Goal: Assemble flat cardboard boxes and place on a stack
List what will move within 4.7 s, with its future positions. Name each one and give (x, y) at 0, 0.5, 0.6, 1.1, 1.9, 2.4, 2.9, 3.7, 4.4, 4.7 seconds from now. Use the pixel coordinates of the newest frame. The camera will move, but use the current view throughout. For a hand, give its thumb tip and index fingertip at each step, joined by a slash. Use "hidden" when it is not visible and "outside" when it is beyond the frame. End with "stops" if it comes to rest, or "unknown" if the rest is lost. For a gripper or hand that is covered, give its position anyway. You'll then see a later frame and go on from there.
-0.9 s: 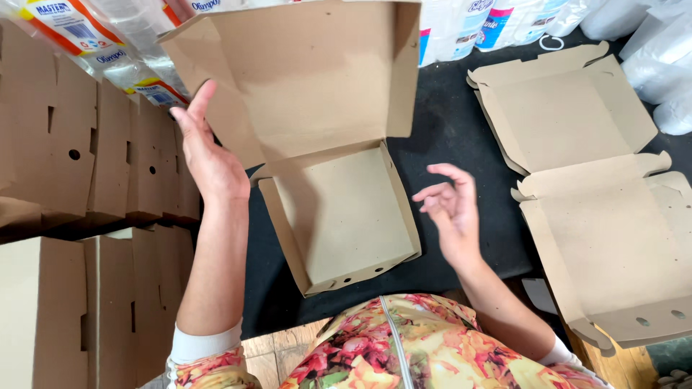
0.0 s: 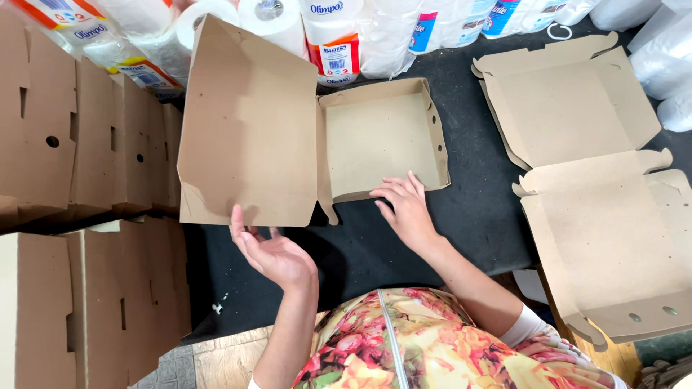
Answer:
brown cardboard box with hinged lid: (314, 140) (312, 148) (313, 148) (313, 147) (315, 146) (323, 145) (384, 135) stops
left hand: (235, 236)/(229, 210) (313, 216)/(333, 190) (311, 210)/(323, 204) (324, 200)/(324, 203) (339, 191)/(338, 192) (346, 193)/(343, 192) (344, 228)/(341, 207) (254, 231)/(266, 206) (263, 218)/(263, 218) (271, 216)/(270, 217)
right hand: (376, 205)/(370, 194) (377, 193)/(373, 191) (375, 195)/(374, 193) (365, 197)/(370, 197) (361, 193)/(367, 194) (371, 189)/(379, 187) (434, 172)/(442, 170) (359, 213)/(357, 207) (354, 184)/(357, 186) (347, 193)/(351, 193)

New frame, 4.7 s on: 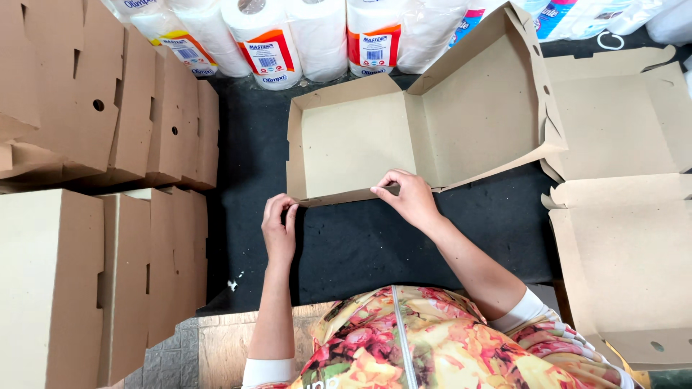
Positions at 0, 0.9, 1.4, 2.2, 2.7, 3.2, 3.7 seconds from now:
brown cardboard box with hinged lid: (422, 133) (414, 136) (416, 135) (419, 133) (397, 141) (414, 120) (405, 145)
left hand: (295, 203)/(294, 205) (293, 203)/(292, 204) (308, 202)/(307, 201) (306, 184)/(285, 188) (275, 158)/(251, 153) (334, 91)/(283, 49) (334, 151)/(338, 89)
right hand: (374, 189)/(378, 189) (332, 204)/(338, 204) (332, 201)/(337, 201) (335, 199)/(337, 201) (528, 122)/(524, 110) (538, 146)/(535, 131) (482, 177)/(465, 171)

